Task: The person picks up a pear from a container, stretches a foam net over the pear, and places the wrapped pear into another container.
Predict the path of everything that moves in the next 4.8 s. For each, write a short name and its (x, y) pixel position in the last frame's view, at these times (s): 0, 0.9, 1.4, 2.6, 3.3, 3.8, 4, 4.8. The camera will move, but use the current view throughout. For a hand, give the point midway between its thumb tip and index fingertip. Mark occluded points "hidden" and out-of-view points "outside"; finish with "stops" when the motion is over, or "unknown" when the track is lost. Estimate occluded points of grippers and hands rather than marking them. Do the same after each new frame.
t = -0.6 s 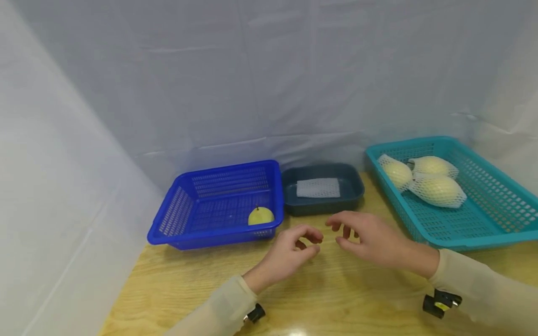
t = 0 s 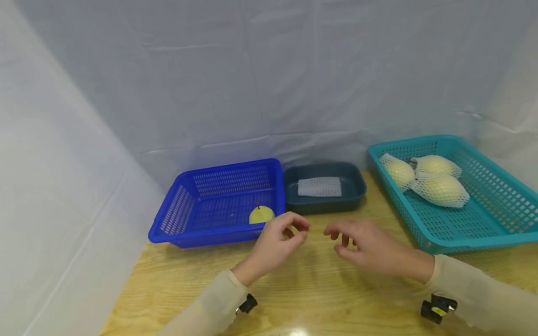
left hand: (301, 228) (262, 195) (258, 202) (261, 212) (241, 208) (208, 210) (193, 208) (160, 211)
right hand: (320, 238) (319, 241) (321, 243) (323, 247) (317, 246) (316, 245) (315, 245) (309, 241)

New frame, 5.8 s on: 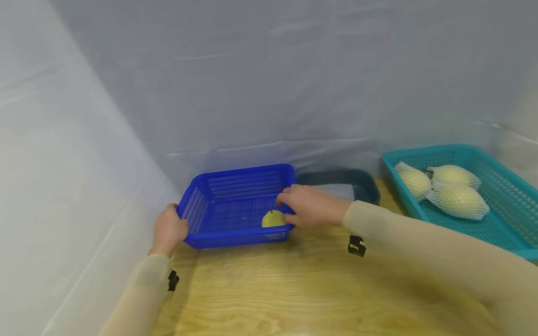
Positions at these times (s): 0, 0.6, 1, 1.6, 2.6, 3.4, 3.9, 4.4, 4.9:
yellow pear: (274, 221) (274, 221) (270, 221) (269, 221) (263, 213) (291, 199) (320, 209) (339, 227) (344, 243)
right hand: (274, 210) (261, 214) (260, 217) (260, 217) (253, 211) (278, 196) (307, 205) (325, 221) (331, 235)

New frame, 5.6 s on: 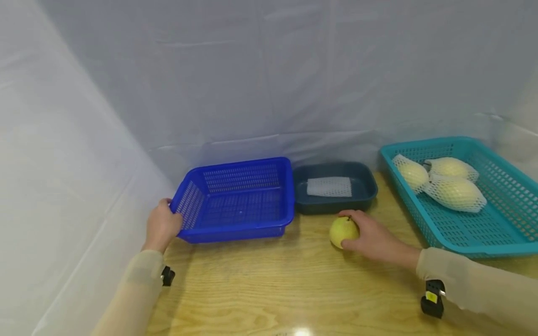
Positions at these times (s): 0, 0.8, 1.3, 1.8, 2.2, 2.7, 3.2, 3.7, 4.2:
left hand: (170, 205) (194, 193) (256, 204) (311, 233) (322, 235) stops
right hand: (331, 226) (326, 230) (326, 231) (324, 231) (327, 233) (338, 224) (336, 197) (329, 178) (327, 175)

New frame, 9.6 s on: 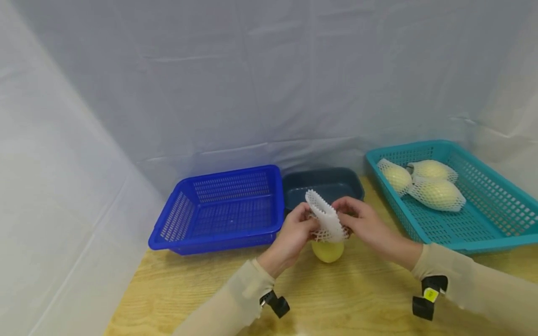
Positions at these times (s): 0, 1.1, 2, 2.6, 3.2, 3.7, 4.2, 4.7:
white foam net sleeve: (325, 218) (326, 228) (328, 235) (328, 239) stops
left hand: (312, 216) (304, 228) (305, 235) (303, 245) (301, 245) (308, 243) (318, 240) (316, 243)
right hand: (324, 210) (331, 223) (335, 231) (335, 236) (330, 232) (330, 232) (330, 237) (322, 237)

